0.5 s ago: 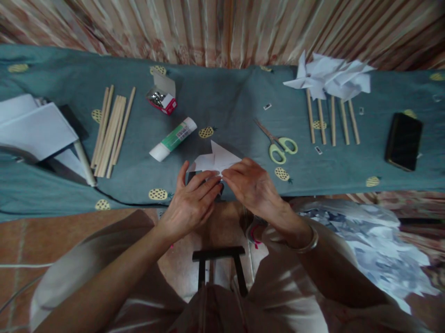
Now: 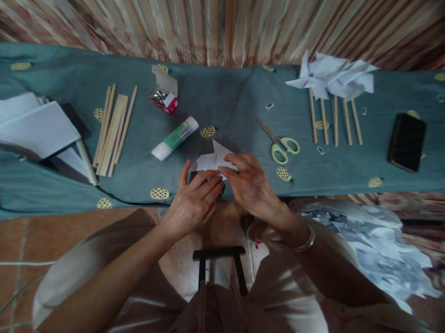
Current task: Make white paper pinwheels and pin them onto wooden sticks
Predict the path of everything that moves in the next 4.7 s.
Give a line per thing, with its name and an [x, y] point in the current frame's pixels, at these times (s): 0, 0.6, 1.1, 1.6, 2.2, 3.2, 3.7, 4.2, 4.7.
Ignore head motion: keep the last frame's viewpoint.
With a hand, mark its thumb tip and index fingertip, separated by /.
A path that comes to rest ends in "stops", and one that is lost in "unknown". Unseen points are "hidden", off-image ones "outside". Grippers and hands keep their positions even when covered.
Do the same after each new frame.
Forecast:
white paper pinwheel: [218, 163] [218, 162] [220, 164] [226, 165] [227, 166] [226, 170] [225, 171] [220, 171] [220, 171]
left hand: [215, 196]/[226, 188] [216, 196]/[228, 188] [228, 195]/[230, 182] [220, 184]/[227, 178] [220, 181]/[229, 178] [216, 177]/[223, 174] [214, 186]/[224, 176] [211, 191]/[223, 184] [211, 191]/[222, 183]
right hand: [230, 174]/[219, 175] [223, 174]/[214, 174] [238, 154]/[230, 146] [239, 156]/[233, 150] [235, 167]/[233, 164] [244, 175]/[236, 175] [237, 183]/[231, 187] [230, 178]/[225, 181] [229, 174]/[226, 166]

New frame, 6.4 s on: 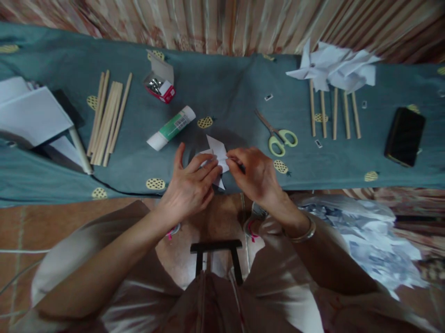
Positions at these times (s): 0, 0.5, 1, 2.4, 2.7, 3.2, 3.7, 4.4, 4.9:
white paper pinwheel: [218, 159] [219, 160] [217, 159] [216, 163] [215, 163] [215, 165] [209, 163] [214, 163] [217, 150]
left hand: [212, 184]/[226, 172] [211, 184]/[228, 171] [212, 184]/[226, 169] [208, 182]/[212, 141] [203, 183]/[214, 148] [202, 186]/[215, 152] [183, 182]/[191, 155] [191, 170]/[199, 152] [200, 169]/[195, 160]
right hand: [228, 160]/[225, 162] [236, 160]/[224, 157] [227, 164]/[216, 161] [228, 173]/[214, 164] [229, 172]/[215, 165] [226, 172]/[213, 165] [218, 172]/[205, 169] [235, 170]/[225, 151] [236, 155]/[235, 157]

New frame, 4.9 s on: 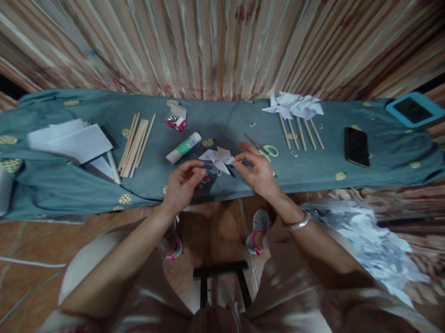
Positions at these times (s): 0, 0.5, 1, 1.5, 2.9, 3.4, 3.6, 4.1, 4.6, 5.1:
white paper pinwheel: [219, 160] [212, 168] [217, 164] [219, 165] [214, 162] [204, 160] [197, 158] [178, 157] [171, 153] [169, 151]
left hand: [209, 170]/[204, 166] [214, 166]/[214, 166] [220, 167]/[218, 170] [222, 169]/[222, 170] [216, 161]/[214, 166] [205, 160]/[205, 163] [197, 159]/[197, 162] [179, 157]/[180, 160] [172, 154]/[174, 156] [170, 152]/[174, 153]
right hand: [233, 162]/[233, 164] [224, 178]/[221, 180] [225, 175]/[224, 177] [226, 172]/[225, 175] [242, 151]/[240, 155] [228, 144]/[224, 144] [217, 142]/[213, 141] [175, 118]/[172, 122] [171, 119]/[172, 121] [169, 119]/[171, 123]

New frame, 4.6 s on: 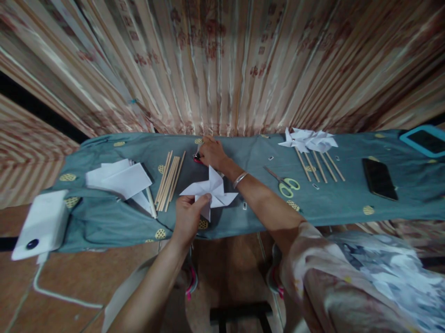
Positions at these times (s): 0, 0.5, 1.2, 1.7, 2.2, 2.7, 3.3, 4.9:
white paper pinwheel: [211, 192] [210, 191] [210, 191] [213, 191] [215, 189] [217, 188] [228, 183] [243, 183]
left hand: [212, 194]/[212, 194] [211, 192]/[212, 192] [211, 192]/[213, 192] [215, 192]/[216, 191] [217, 191]/[218, 188] [219, 189]/[218, 187] [231, 185]/[229, 183] [244, 187]/[239, 192]
right hand: [201, 155]/[201, 155] [200, 155]/[200, 157] [206, 150]/[204, 153] [208, 146]/[206, 150] unknown

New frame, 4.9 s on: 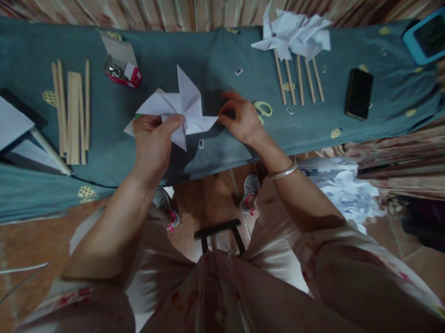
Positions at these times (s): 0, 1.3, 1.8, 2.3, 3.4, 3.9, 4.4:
white paper pinwheel: [182, 111] [167, 123] [173, 122] [178, 123] [197, 130] stops
small metal thumbtack: hidden [239, 114] [245, 111] [231, 95] [201, 137] stops
left hand: [185, 118]/[178, 125] [175, 131]/[167, 139] [180, 131]/[173, 137] [191, 124]/[181, 131] [202, 136]/[201, 148] [205, 139]/[201, 150] [203, 138]/[202, 143]
right hand: [216, 119]/[218, 118] [240, 112]/[241, 111] [246, 110]/[247, 110] [233, 97]/[235, 99] [205, 137]/[203, 142] stops

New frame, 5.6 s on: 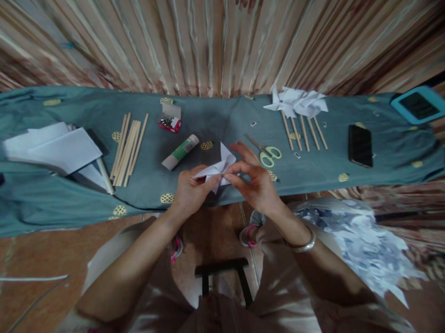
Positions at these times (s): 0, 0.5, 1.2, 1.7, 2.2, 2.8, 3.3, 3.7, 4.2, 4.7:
white paper pinwheel: [221, 168] [220, 170] [219, 167] [218, 169] [216, 166] stops
small metal thumbtack: [222, 174] [222, 173] [218, 170] [217, 171] [216, 166] [215, 162] [215, 162] [214, 162] [217, 164] [216, 166]
left hand: [223, 176]/[219, 180] [223, 178]/[220, 180] [221, 174]/[218, 173] [218, 174]/[216, 177] [217, 167]/[215, 162] [216, 164]/[214, 162] [215, 164]/[215, 162] [217, 162]/[214, 159] [219, 163]/[215, 161] [221, 165]/[216, 169]
right hand: [225, 176]/[224, 178] [224, 174]/[224, 176] [218, 171]/[223, 153] [218, 171]/[219, 176] [216, 165]/[217, 173] [215, 162]/[221, 173] [216, 162]/[219, 171] [213, 163]/[215, 163] [215, 165]/[216, 164] [217, 168]/[217, 165]

